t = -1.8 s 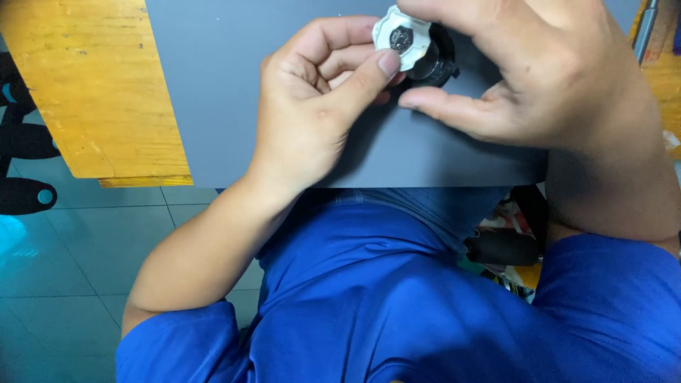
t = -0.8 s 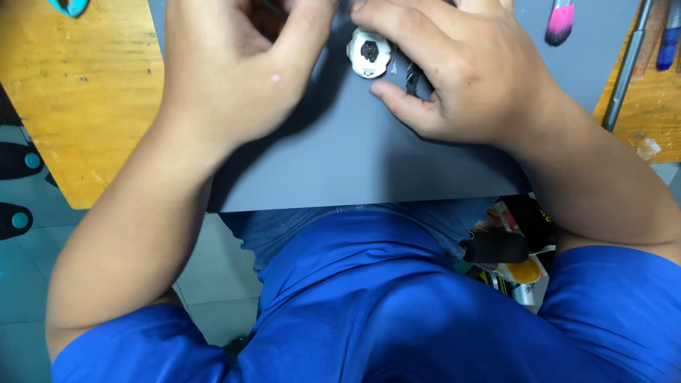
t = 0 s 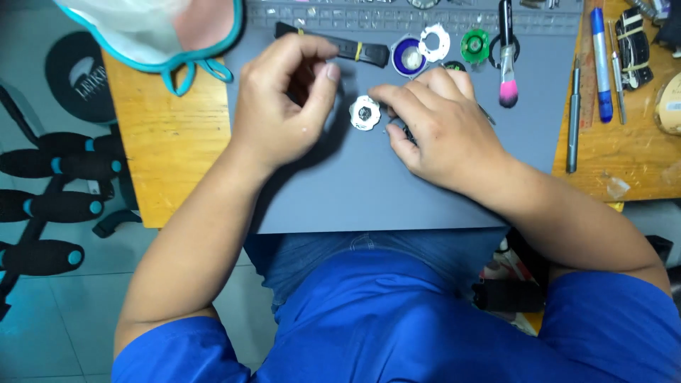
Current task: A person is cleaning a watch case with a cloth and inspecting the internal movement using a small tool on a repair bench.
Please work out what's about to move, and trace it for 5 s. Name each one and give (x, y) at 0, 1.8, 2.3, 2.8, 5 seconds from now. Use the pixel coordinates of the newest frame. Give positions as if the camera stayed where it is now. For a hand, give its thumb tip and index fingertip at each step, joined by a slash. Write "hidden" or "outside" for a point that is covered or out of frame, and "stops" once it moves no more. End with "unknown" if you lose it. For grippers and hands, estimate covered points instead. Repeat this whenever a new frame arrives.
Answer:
dark blue cleaning cloth: hidden hidden outside (465, 71) (500, 59)
left hand: (332, 64)/(334, 56) (406, 61)/(405, 69) (409, 77)/(409, 81) (427, 94)/(424, 100) unknown

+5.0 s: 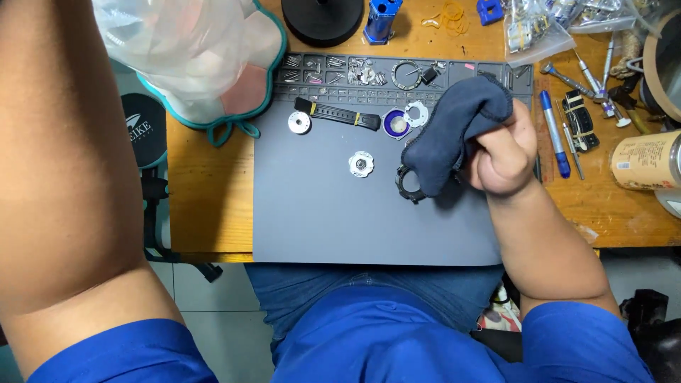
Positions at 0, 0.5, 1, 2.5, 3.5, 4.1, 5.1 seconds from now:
dark blue cleaning cloth: (452, 130) (451, 131) (428, 138) (415, 143) (415, 147) (408, 146) (407, 155)
right hand: (471, 123)/(453, 114) (457, 120)/(451, 115) (431, 143)/(435, 113) (401, 148)/(415, 140) (399, 147)/(408, 139) (397, 140)/(407, 125) (386, 163)/(406, 142)

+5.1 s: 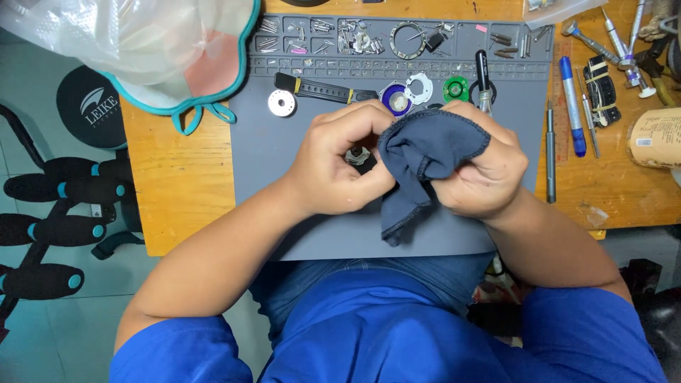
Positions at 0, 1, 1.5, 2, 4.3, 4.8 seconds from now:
dark blue cleaning cloth: (426, 157) (434, 145) (439, 146) (451, 158) hidden hidden
left hand: (392, 155)/(395, 148) (402, 147)/(396, 149) (406, 155)/(398, 154) (398, 167)/(408, 157) unknown
right hand: (399, 166)/(422, 140) (413, 144)/(421, 131) (433, 138)/(426, 131) (488, 138)/(480, 143) unknown

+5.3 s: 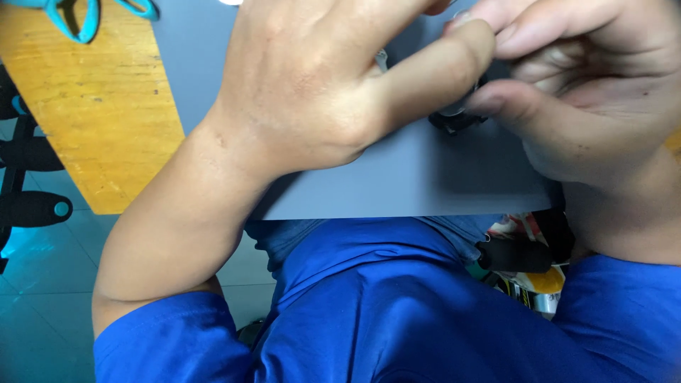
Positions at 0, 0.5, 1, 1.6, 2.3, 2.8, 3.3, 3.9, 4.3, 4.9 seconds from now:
white round watch movement: (380, 61) (380, 61) (364, 54) (372, 52) (399, 37) (399, 35) (405, 39) (408, 42) (401, 40) (400, 67)
left hand: (472, 20)/(439, 35) (354, 121)/(363, 20) (361, 83)/(337, 49) (388, 83)/(348, 41) (398, 67)/(400, 8) (396, 57)/(398, 5) (394, 58)/(400, 8) (397, 62)/(401, 4) (392, 51)/(394, 2) (389, 55)/(383, 22)
right hand: (480, 95)/(515, 40) (455, 62)/(460, 45) (425, 79)/(442, 44) (407, 85)/(418, 36) (425, 76)/(446, 13) (424, 70)/(441, 10) (430, 71)/(443, 8) (437, 63)/(443, 56) (409, 102)/outside (392, 88)/(410, 11)

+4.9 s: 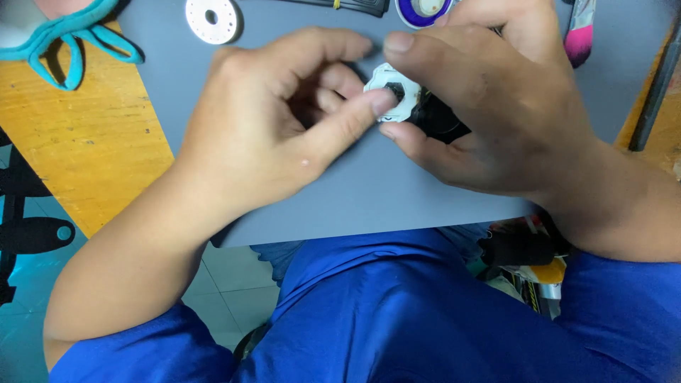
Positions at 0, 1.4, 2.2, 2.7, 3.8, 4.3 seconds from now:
left hand: (380, 93)/(372, 61) (325, 10)/outside (340, 52)/outside (350, 72)/(352, 3) unknown
right hand: (385, 119)/(398, 49) (513, 26)/(537, 14) (465, 93)/(465, 83) (459, 87)/(471, 81) (472, 59)/(487, 63) unknown

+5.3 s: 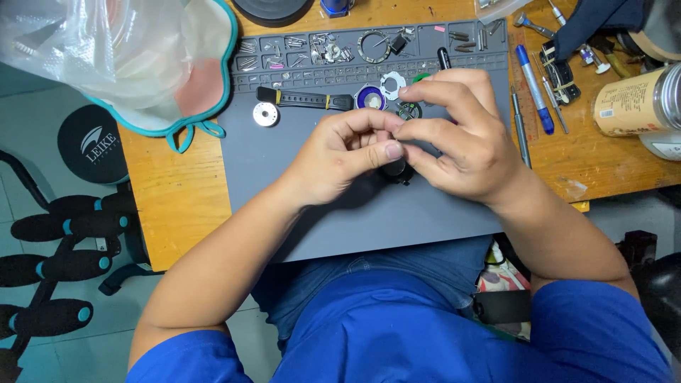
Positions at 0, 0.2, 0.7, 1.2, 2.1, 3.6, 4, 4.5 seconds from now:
dark blue cleaning cloth: (596, 19) (596, 19) (596, 19) (573, 27) (391, 112) (408, 85) (416, 112) (389, 118)
left hand: (397, 149)/(405, 132) (399, 151)/(405, 133) (390, 137)/(393, 117) (385, 137)/(378, 109) (383, 126)/(386, 107) (386, 138)/(395, 99) (370, 117)/(387, 93) (369, 136)/(380, 139)
right hand: (397, 135)/(401, 128) (398, 128)/(399, 127) (432, 105)/(437, 77) (634, 6)/(625, 3) (382, 118)/(379, 124) (404, 98)/(401, 122) (428, 126)/(429, 122) (402, 123)/(394, 137)

